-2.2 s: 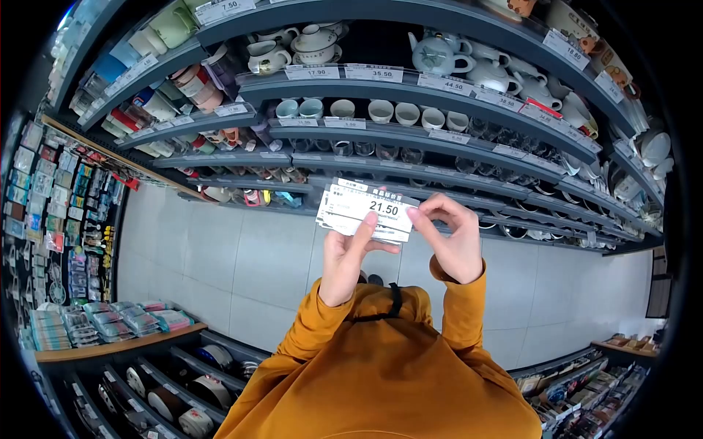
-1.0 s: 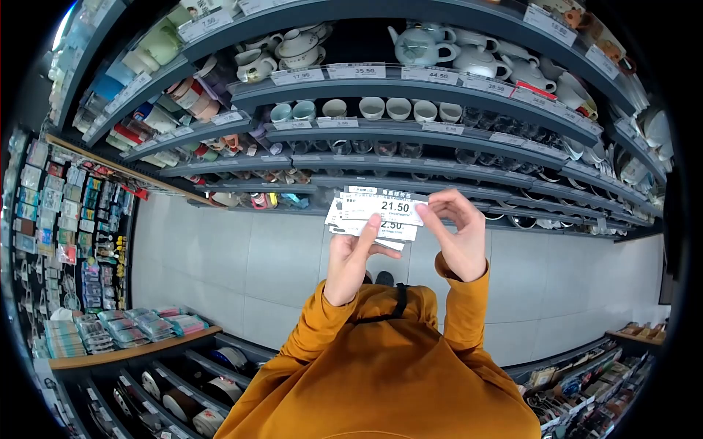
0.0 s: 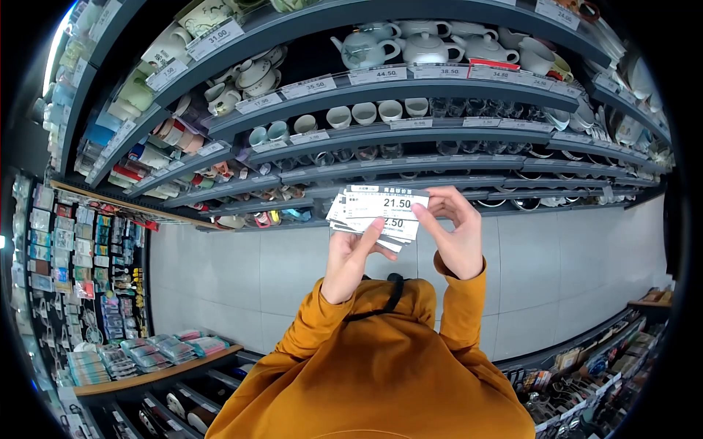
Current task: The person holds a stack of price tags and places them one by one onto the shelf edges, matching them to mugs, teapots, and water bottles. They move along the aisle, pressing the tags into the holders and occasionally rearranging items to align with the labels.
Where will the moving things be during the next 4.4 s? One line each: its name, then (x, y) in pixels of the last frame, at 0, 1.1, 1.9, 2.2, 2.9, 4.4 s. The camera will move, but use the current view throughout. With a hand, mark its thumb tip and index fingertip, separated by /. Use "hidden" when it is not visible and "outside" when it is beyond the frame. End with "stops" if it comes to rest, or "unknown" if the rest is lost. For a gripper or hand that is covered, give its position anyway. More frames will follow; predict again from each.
stack of white price tags: (369, 223) (358, 212) (358, 186) (327, 166) (292, 149) (284, 169)
21.50 price tag: (386, 202) (373, 185) (392, 64) (351, 51) (298, 51) outside
2.50 price tag: (377, 224) (365, 212) (361, 183) (330, 163) (295, 146) (286, 165)
left hand: (376, 222)/(389, 213) (367, 204)/(377, 197) (361, 177)/(379, 164) (328, 157)/(348, 147) (293, 141)/(311, 128) (283, 163)/(299, 150)
right hand: (415, 211)/(422, 197) (402, 191)/(406, 173) (430, 73)/(435, 40) (385, 58)/(387, 26) (325, 51)/(325, 21) outside

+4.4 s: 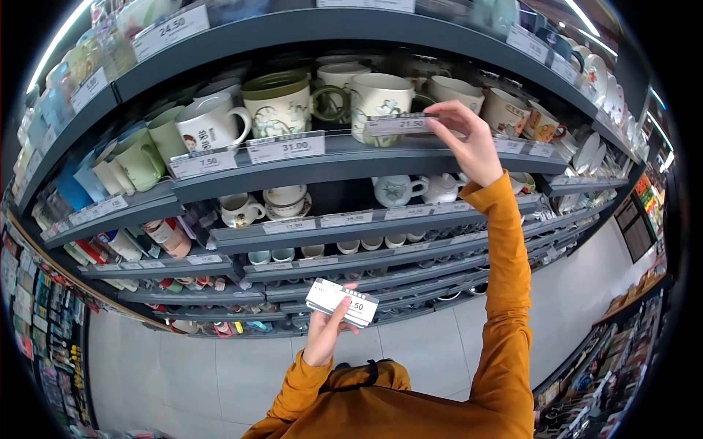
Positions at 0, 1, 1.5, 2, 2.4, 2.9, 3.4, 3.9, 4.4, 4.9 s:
stack of white price tags: (342, 304) (487, 295) (505, 288) (502, 288) (470, 300) (426, 297) (357, 315) (327, 323) (315, 321) (301, 321)
21.50 price tag: (400, 124) (517, 191) (532, 190) (524, 190) (496, 192) (457, 181) (381, 188) (335, 192) (314, 192) (280, 162)
2.50 price tag: (344, 301) (489, 296) (506, 289) (503, 288) (472, 299) (428, 297) (359, 313) (328, 324) (318, 322) (303, 322)
left hand: (346, 300)/(353, 285) (489, 285)/(495, 284) (506, 280)/(509, 279) (505, 280)/(502, 271) (471, 292)/(471, 279) (426, 288)/(435, 275) (354, 306)/(373, 292) (322, 313)/(341, 311) (312, 311)/(331, 309) (296, 312)/(315, 309)
right hand: (433, 124)/(430, 113) (531, 193)/(527, 178) (544, 193)/(538, 178) (537, 192)/(531, 175) (513, 193)/(504, 174) (484, 183)/(474, 159) (418, 195)/(410, 166) (372, 198)/(365, 168) (343, 188)/(341, 178) (303, 154)/(308, 146)

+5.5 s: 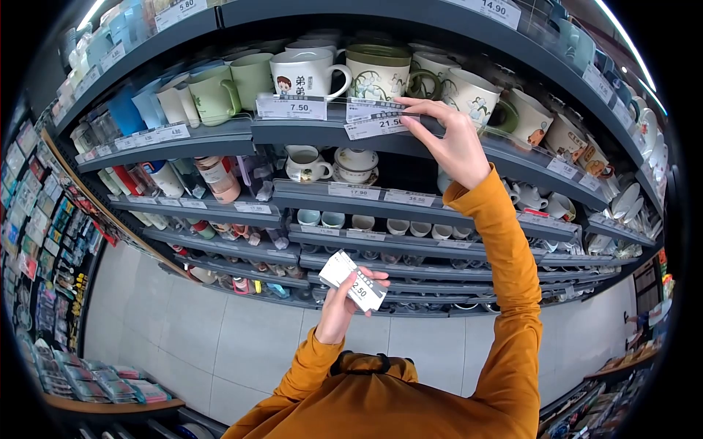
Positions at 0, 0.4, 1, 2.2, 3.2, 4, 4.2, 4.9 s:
stack of white price tags: (353, 282) (359, 279) (372, 281) (370, 289) (361, 294) (367, 299) (369, 299) (379, 299)
21.50 price tag: (380, 124) (416, 101) (450, 112) (450, 119) (473, 109) stops
2.50 price tag: (355, 283) (361, 280) (375, 281) (373, 290) (363, 295) (369, 300) (371, 300) (381, 300)
left hand: (351, 271)/(369, 273) (357, 268)/(377, 269) (370, 270)/(388, 272) (369, 278)/(387, 281) (360, 284)/(379, 285) (363, 288)/(383, 288) unknown
right hand: (409, 122)/(409, 115) (449, 115)/(445, 103) (479, 124)/(472, 107) (477, 132)/(470, 113) (499, 120)/(493, 105) stops

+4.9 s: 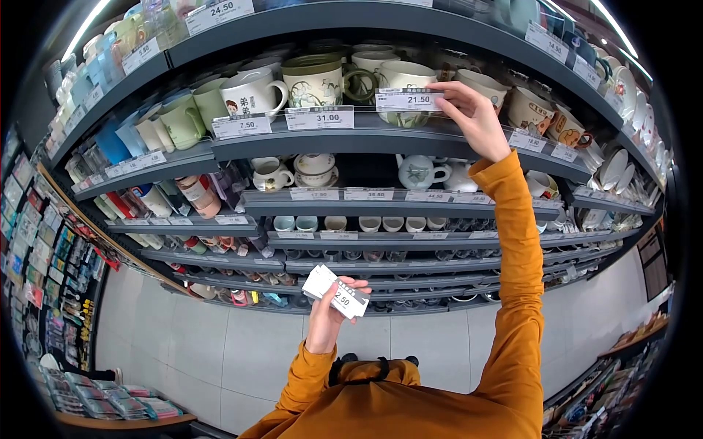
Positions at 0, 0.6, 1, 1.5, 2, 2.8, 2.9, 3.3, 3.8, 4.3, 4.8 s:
stack of white price tags: (336, 292) (355, 289) (433, 280) (544, 294) (551, 272) (570, 204) (568, 204) (567, 211) (555, 218) (458, 292) (384, 304)
21.50 price tag: (409, 100) (412, 98) (495, 152) (572, 204) (568, 157) (582, 187) (592, 150) (576, 146) (572, 158) stops
24.00 price tag: (565, 153) (565, 153) (565, 153) (565, 153) (565, 153) (552, 179) (555, 185) (555, 195) (549, 196) (453, 106) (404, 105)
2.50 price tag: (338, 293) (357, 291) (435, 281) (545, 295) hidden hidden hidden hidden hidden hidden (383, 299)
left hand: (331, 282)/(352, 281) (353, 280)/(369, 277) (432, 268)/(442, 275) (549, 281)/(552, 283) (552, 252)/(556, 268) (577, 190)/(575, 190) (574, 190)/(573, 193) (571, 196)/(571, 204) (562, 199)/(561, 206) (449, 282)/(452, 268) (368, 295)/(393, 285)
right hand: (440, 103)/(431, 87) (447, 105)/(439, 89) (525, 159)/(520, 146) (586, 207)/(585, 201) (584, 161)/(581, 156) (600, 185)/(596, 179) (605, 165)/(601, 160) (589, 153)/(583, 146) (584, 197)/(579, 185) (499, 119)/(494, 110) (432, 104)/(423, 96)

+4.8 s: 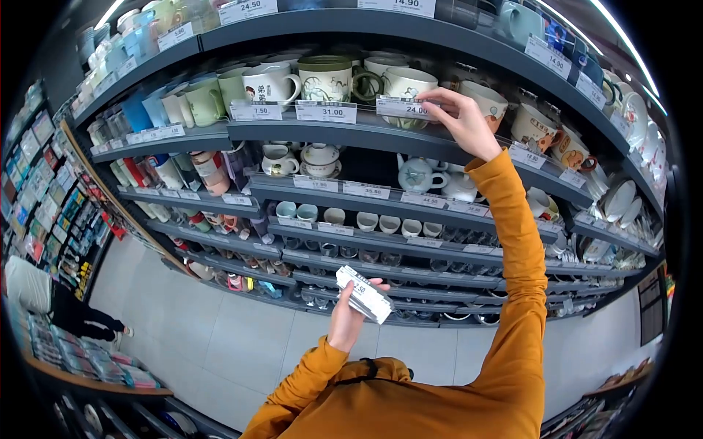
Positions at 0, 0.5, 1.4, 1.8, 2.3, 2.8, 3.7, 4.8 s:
stack of white price tags: (364, 294) (350, 264) (445, 305) (494, 325) (466, 363) (461, 356) (459, 363) (473, 335)
24.00 price tag: (405, 108) (407, 121) stops
2.50 price tag: (364, 289) (363, 269) (439, 287) (472, 311) (455, 358) (461, 323) (446, 237) (454, 242)
13.90 price tag: hidden hidden (444, 304) (491, 324) (465, 364) (462, 354) (460, 360) (471, 330)
left hand: (349, 282)/(376, 278) (346, 263)/(365, 249) (465, 299)/(463, 288) (506, 316)/(504, 310) (476, 359)/(474, 357) (471, 349)/(470, 345) (469, 359)/(466, 350) (483, 328)/(476, 312)
right hand: (427, 107)/(421, 100) (424, 117)/(422, 111) (481, 297)/(480, 294) (516, 305)/(517, 305) (487, 357)/(485, 353) (488, 325)/(487, 322) (473, 240)/(469, 238) (457, 258)/(455, 247)

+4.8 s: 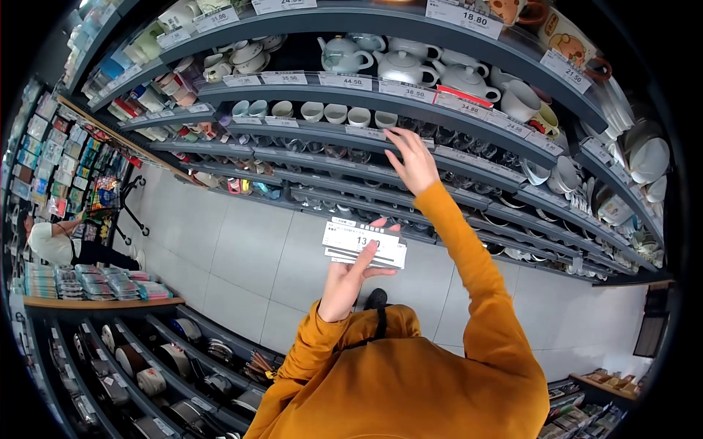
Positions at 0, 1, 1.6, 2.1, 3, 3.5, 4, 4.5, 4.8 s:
stack of white price tags: (364, 247) (439, 274) (427, 265) (368, 263) (186, 185) (179, 169) (162, 151) (171, 147) (195, 158)
13.90 price tag: (361, 239) (436, 260) (434, 252) (386, 243) (199, 74) (208, 82) stops
6.50 price tag: hidden hidden hidden hidden (188, 183) (182, 165) (168, 141) (178, 137) (205, 143)
left hand: (374, 241)/(381, 218) (446, 274)/(455, 262) (434, 267)/(439, 255) (370, 265)/(381, 249) (186, 181)/(194, 182) (179, 166)/(185, 166) (165, 142)/(171, 141) (175, 139)/(181, 138) (195, 156)/(205, 150)
right hand: (391, 151)/(390, 138) (472, 274)/(477, 271) (459, 266)/(470, 248) (401, 250)/(399, 237) (195, 75)/(197, 69) (199, 79)/(203, 74) (173, 146)/(177, 140) (183, 141)/(189, 133) (210, 150)/(216, 142)

